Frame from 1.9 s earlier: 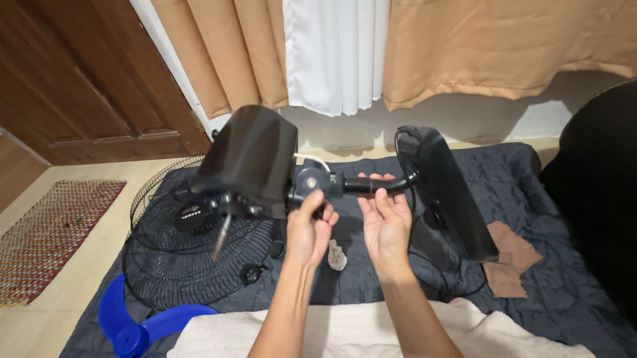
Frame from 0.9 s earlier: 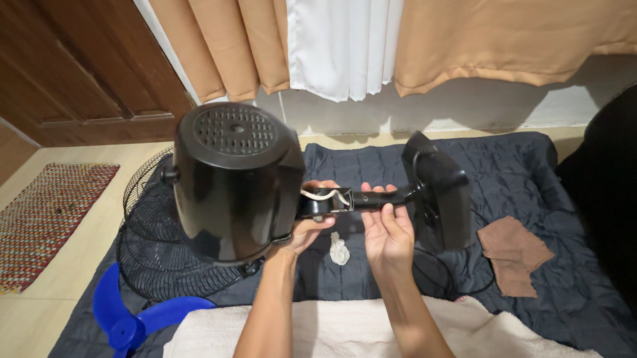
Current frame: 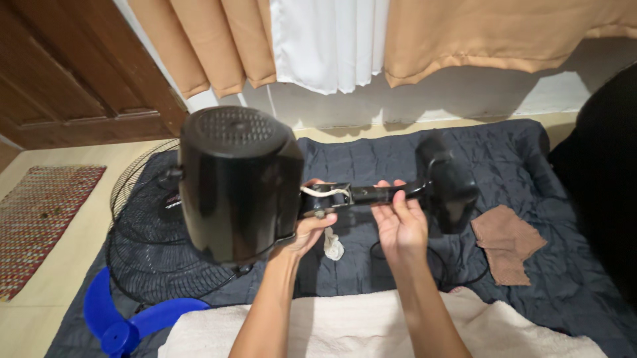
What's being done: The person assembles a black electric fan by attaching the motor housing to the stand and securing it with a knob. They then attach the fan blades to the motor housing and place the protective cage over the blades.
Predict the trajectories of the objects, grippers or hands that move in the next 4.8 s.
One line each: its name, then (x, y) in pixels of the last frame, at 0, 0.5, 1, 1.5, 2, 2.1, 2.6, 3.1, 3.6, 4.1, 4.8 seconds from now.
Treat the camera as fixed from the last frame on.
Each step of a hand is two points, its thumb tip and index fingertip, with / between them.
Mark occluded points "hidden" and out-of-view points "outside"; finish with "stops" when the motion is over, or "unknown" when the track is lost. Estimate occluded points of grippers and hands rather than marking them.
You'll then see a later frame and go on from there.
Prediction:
black fan motor and stand assembly: (324, 197) (324, 198) (326, 203) (330, 201) (330, 194) (335, 191) (335, 189) (335, 188) (334, 183) (337, 187) (330, 189)
left hand: (335, 222)/(323, 187) (336, 222)/(325, 188) (335, 225)/(326, 198) (332, 221)/(329, 201) (332, 209)/(328, 201) (334, 207)/(331, 200) (331, 195)/(329, 191) (327, 199)/(327, 193) (323, 188)/(325, 186) (330, 197)/(331, 190) (326, 203)/(329, 194)
right hand: (402, 193)/(397, 183) (403, 194)/(397, 185) (403, 201)/(402, 191) (406, 200)/(403, 194) (402, 189)/(401, 183) (405, 189)/(401, 189) (401, 190)/(404, 183) (403, 181)/(405, 171) (408, 183)/(414, 169) (409, 176)/(410, 169) (406, 182)/(403, 172)

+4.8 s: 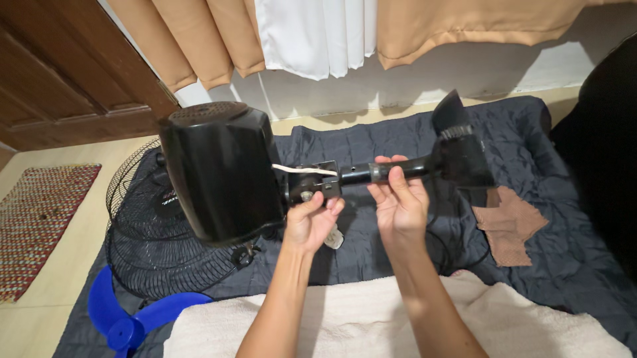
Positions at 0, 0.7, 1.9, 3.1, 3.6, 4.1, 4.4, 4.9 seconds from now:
black fan motor and stand assembly: (320, 179) (332, 174) (331, 183) (321, 184) (320, 187) (321, 188) (324, 189) (330, 189)
left hand: (317, 194)/(320, 185) (316, 190)/(316, 180) (325, 197)/(321, 190) (327, 202)/(326, 191) (331, 206)/(328, 188) (335, 209)/(331, 181) (337, 210)/(332, 181) (342, 209)/(335, 182)
right hand: (398, 169)/(396, 159) (388, 160)/(387, 163) (404, 183)/(408, 163) (390, 186)/(397, 166) (387, 190)/(396, 168) (387, 194)/(400, 173) (388, 193)/(399, 175) (396, 186)/(396, 175)

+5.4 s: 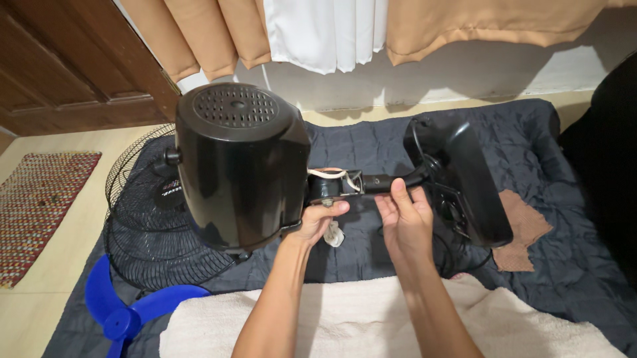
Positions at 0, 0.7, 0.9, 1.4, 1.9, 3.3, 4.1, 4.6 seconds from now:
black fan motor and stand assembly: (336, 185) (338, 186) (336, 186) (340, 187) (336, 188) (322, 190) (326, 188) (324, 193)
left hand: (346, 207)/(338, 175) (343, 209)/(335, 176) (340, 211)/(332, 176) (342, 211)/(335, 179) (340, 209)/(337, 190) (339, 213)/(329, 179) (344, 206)/(339, 186) (334, 210)/(331, 200)
right hand: (399, 182)/(396, 177) (398, 175)/(398, 191) (396, 172)/(399, 191) (397, 174)/(399, 193) (395, 181)/(397, 193) (392, 189)/(393, 178) (397, 187)/(402, 169) (378, 190)/(375, 179)

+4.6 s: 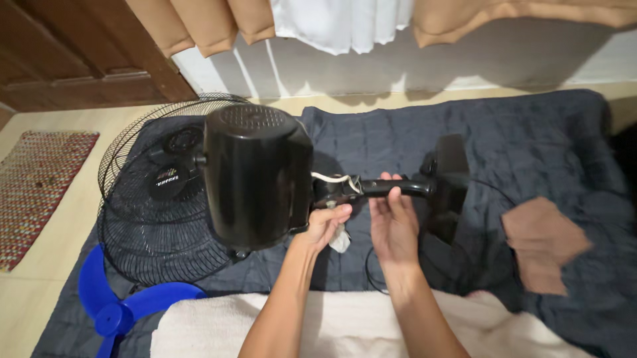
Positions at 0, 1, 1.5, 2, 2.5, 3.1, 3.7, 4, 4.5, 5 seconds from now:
black fan motor and stand assembly: (336, 190) (349, 199) (355, 195) (356, 194) (340, 191) (346, 192) (343, 189) (341, 193) (343, 187) (348, 186)
left hand: (347, 209)/(345, 198) (342, 223)/(342, 218) (335, 197)/(344, 172) (334, 210)/(341, 189) (328, 202)/(338, 184) (337, 211)/(338, 187) (331, 206)/(333, 186) (328, 207)/(334, 189) (335, 201)/(342, 184) (334, 192)/(341, 181)
right hand: (398, 190)/(395, 176) (376, 203)/(377, 196) (377, 198)/(376, 193) (341, 213)/(347, 202) (384, 192)/(393, 154) (399, 228)/(388, 182) (398, 204)/(397, 173) (393, 177)/(391, 168) (398, 165)/(396, 157) (390, 178)/(410, 151)

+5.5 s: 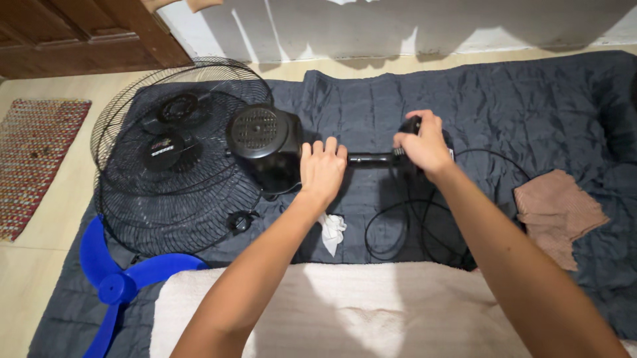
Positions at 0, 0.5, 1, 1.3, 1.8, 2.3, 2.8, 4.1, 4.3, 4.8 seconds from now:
black fan motor and stand assembly: (345, 160) (344, 161) (347, 161) (346, 160) (343, 159) (338, 159) (340, 164) (328, 151) (332, 152) (344, 166)
left hand: (338, 158)/(338, 153) (337, 157)/(337, 154) (339, 156)/(338, 155) (337, 157)/(337, 155) (331, 160)/(335, 152) (329, 164)/(333, 154) (331, 163)/(334, 157) (320, 164)/(322, 143) (323, 162)/(327, 144) (336, 166)/(338, 160)
right hand: (396, 142)/(410, 118) (397, 150)/(410, 124) (397, 160)/(411, 135) (396, 173)/(410, 150) (397, 172)/(408, 153) (390, 152)/(405, 125) (392, 139)/(408, 119) (368, 127)/(384, 102) (377, 129)/(394, 105) (399, 131)/(399, 134)

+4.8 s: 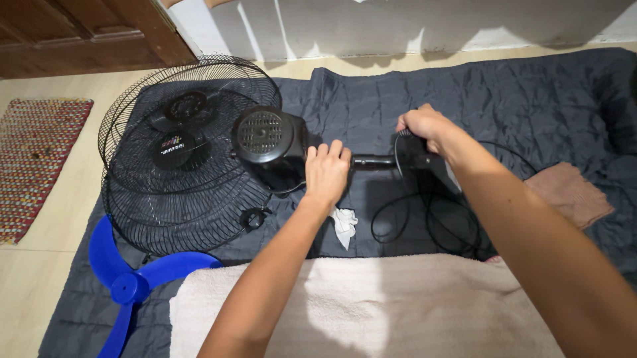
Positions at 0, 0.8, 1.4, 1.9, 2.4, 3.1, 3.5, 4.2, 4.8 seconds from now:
black fan motor and stand assembly: (349, 161) (350, 159) (348, 146) (352, 154) stops
left hand: (343, 161)/(344, 155) (340, 158)/(344, 151) (337, 157)/(342, 140) (341, 159)/(346, 150) (338, 162)/(344, 151) (340, 164)/(346, 152) (342, 152)/(357, 138) (358, 155)/(361, 143) (359, 153)/(362, 144)
right hand: (402, 126)/(401, 129) (398, 138)/(412, 103) (399, 156)/(412, 102) (394, 166)/(428, 114) (398, 162)/(419, 114) (399, 160)/(418, 115) (398, 162)/(418, 116) (398, 161)/(419, 114) (392, 158)/(417, 110)

